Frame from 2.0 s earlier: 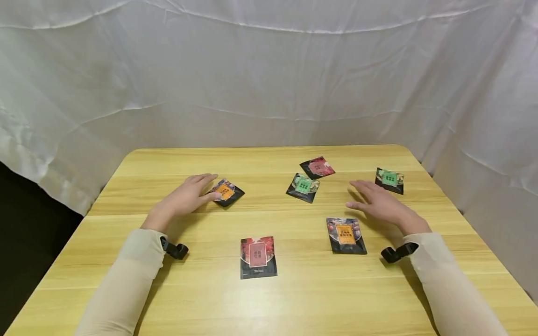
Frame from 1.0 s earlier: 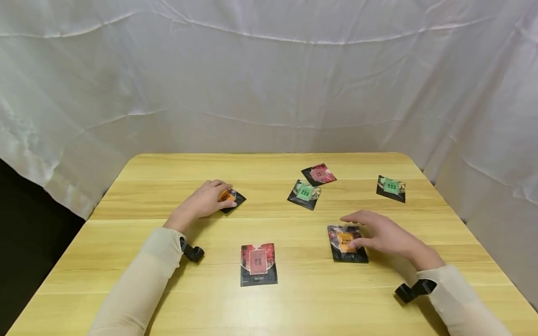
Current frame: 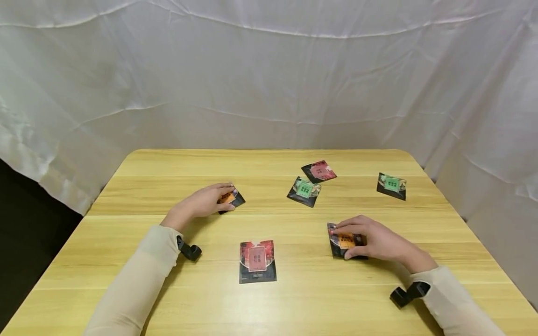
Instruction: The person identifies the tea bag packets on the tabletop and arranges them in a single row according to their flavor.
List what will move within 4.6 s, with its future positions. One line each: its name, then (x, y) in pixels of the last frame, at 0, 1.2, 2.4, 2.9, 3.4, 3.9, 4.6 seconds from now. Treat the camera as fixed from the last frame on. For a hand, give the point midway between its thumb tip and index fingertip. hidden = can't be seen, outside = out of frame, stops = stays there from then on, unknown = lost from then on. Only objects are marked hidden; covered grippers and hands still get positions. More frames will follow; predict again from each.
orange-label tea packet: (226, 197) (202, 196) (196, 194) stops
orange-label tea packet: (347, 241) (347, 240) (345, 238) (346, 238) (344, 238) (334, 237) (312, 231)
left hand: (236, 196) (208, 196) (203, 192) (202, 192) unknown
right hand: (339, 243) (339, 242) (338, 240) (336, 240) (334, 240) (325, 239) (303, 233)

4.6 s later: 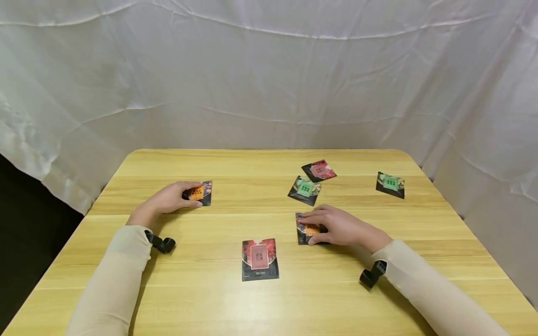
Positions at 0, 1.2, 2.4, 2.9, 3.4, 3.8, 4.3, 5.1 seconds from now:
orange-label tea packet: (313, 229) (278, 215) (241, 196) (233, 194) (227, 193) stops
right hand: (305, 231) (271, 216) (236, 198) (227, 195) (222, 194) (219, 194) (219, 195) (225, 189)

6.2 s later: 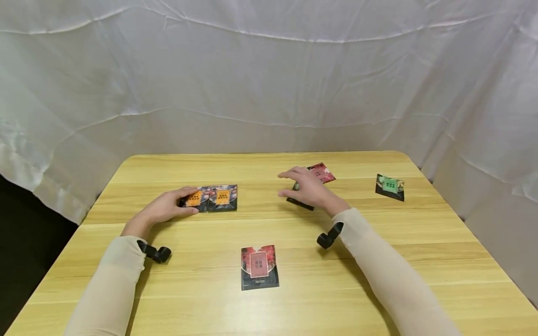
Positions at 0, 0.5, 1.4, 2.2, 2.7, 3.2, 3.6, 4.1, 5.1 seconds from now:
green-label tea packet: (303, 195) (304, 194) (303, 195) (303, 194) (299, 197) (292, 198) (281, 199) (269, 197) (259, 196)
right hand: (280, 185) (297, 190) (299, 195) (300, 194) (297, 197) (290, 198) (277, 199) (265, 198) (253, 198)

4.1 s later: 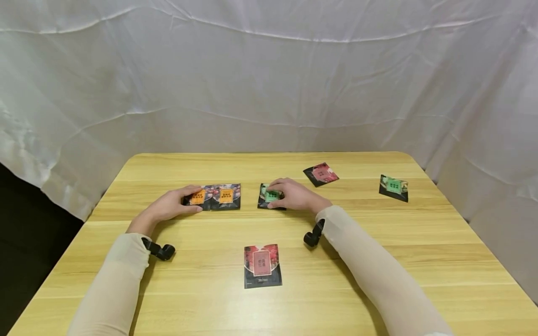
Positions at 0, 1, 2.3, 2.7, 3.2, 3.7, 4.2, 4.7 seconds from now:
green-label tea packet: (272, 196) (262, 195) stops
right hand: (268, 197) (256, 197) (272, 192) (292, 189) (320, 187) (352, 184) (374, 182) (383, 184)

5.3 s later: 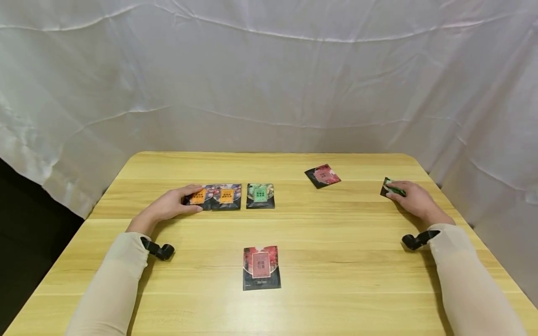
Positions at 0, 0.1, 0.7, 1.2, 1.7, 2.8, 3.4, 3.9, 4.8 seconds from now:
green-label tea packet: (395, 189) (396, 190) (396, 191) (394, 192) (389, 195) (363, 199) (341, 201) (322, 202) (301, 199)
right hand: (388, 187) (389, 187) (388, 188) (386, 189) (381, 192) (354, 200) (332, 203) (314, 205) (293, 201)

